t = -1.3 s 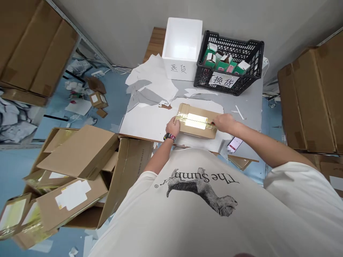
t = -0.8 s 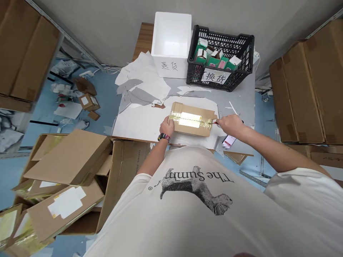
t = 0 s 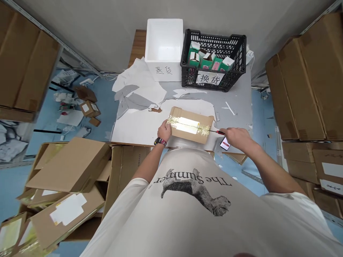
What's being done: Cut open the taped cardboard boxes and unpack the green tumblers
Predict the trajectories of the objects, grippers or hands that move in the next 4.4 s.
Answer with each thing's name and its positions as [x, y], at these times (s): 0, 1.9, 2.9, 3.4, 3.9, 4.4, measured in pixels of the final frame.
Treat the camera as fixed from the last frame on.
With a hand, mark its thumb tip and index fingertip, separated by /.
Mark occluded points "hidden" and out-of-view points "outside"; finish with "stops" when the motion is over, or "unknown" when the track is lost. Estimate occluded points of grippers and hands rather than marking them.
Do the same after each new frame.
taped cardboard shipping box: [190, 126] [187, 122] [179, 119] [178, 121] [178, 121] [177, 119]
red and black utility knife: [220, 132] [198, 124] [200, 116] [200, 112] [206, 116] [208, 120]
left hand: [168, 124]/[168, 120] [198, 132]/[199, 130] [196, 134]/[194, 122] [193, 136]/[194, 123] [193, 134]/[195, 122] [192, 132]/[194, 117]
right hand: [230, 135]/[222, 133] [195, 129]/[196, 123] unknown

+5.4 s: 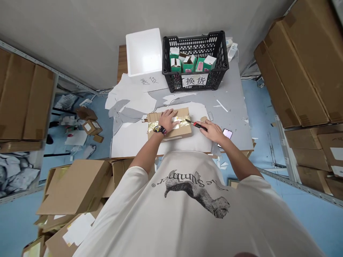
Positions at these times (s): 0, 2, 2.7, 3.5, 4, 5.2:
taped cardboard shipping box: [169, 125] [169, 126] [175, 128] [172, 128] [173, 128] [176, 128]
red and black utility knife: [199, 126] hidden [136, 135] [145, 138] [129, 139] [145, 137]
left hand: [179, 123]/[178, 111] [169, 118]/[170, 111] [138, 136]/[141, 133] [145, 139]/[151, 138] [128, 137]/[135, 133] [146, 141]/[150, 135]

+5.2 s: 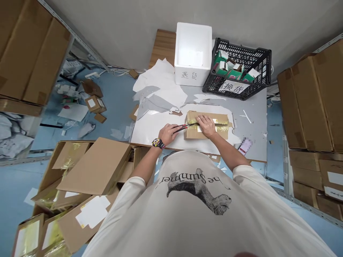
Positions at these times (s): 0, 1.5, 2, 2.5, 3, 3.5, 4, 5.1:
left hand: [179, 132]/[183, 128] [192, 125]/[190, 118] unknown
right hand: [200, 122]/[195, 118] [235, 127]/[230, 127] unknown

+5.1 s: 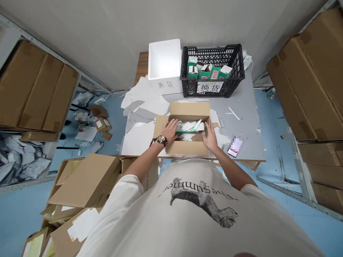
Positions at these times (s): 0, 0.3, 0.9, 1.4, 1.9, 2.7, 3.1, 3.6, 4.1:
taped cardboard shipping box: [188, 128] [188, 129] [187, 128] [188, 129] [189, 127] [186, 107] stops
green and white product carton: [189, 128] [192, 128] [192, 126] [188, 127] [196, 121] [193, 137] [190, 144] stops
left hand: [178, 136]/[179, 122] [182, 135]/[182, 124] [184, 134]/[185, 126] [188, 133]/[184, 132] [178, 148]/[179, 141] [179, 134]/[183, 129] [190, 151]/[191, 140] [189, 149]/[187, 141] [186, 148]/[189, 141]
right hand: [203, 134]/[205, 123] [203, 134]/[204, 124] [203, 133]/[205, 122] [190, 132]/[189, 123] [197, 124]/[199, 113] [192, 141]/[198, 132] [189, 146]/[195, 133] [194, 147]/[197, 138] [198, 144]/[194, 140]

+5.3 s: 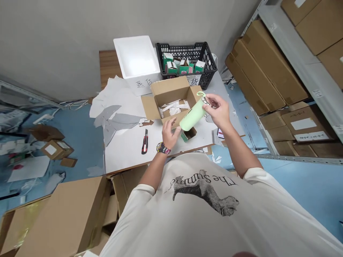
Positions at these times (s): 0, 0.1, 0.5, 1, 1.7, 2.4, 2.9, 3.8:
light green tumbler: [193, 115] [191, 117] [188, 115] [187, 116] [186, 124] [197, 122] [191, 128] hidden
left hand: [182, 126]/[179, 118] [179, 121]/[184, 119] [180, 119]/[191, 122] [179, 119]/[190, 120] [177, 127]/[191, 130] [190, 141]/[186, 130] [189, 137]/[185, 134] [186, 139]/[184, 133]
right hand: [202, 106]/[204, 98] [199, 103]/[200, 96] [190, 103]/[187, 97] [191, 103]/[187, 106] [191, 114]/[185, 109] [201, 117]/[205, 105] [193, 130]/[192, 120] [187, 134]/[186, 131]

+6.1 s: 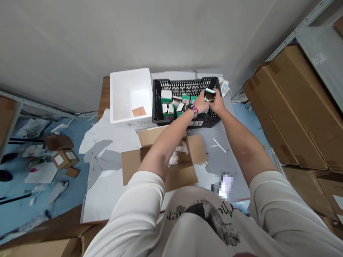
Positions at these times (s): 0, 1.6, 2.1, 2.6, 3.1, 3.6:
taped cardboard shipping box: [169, 157] [172, 154] [169, 155] [170, 155] [171, 158] [194, 197]
right hand: [209, 100]/[213, 88] [203, 151]/[204, 147] [196, 152]/[191, 150] unknown

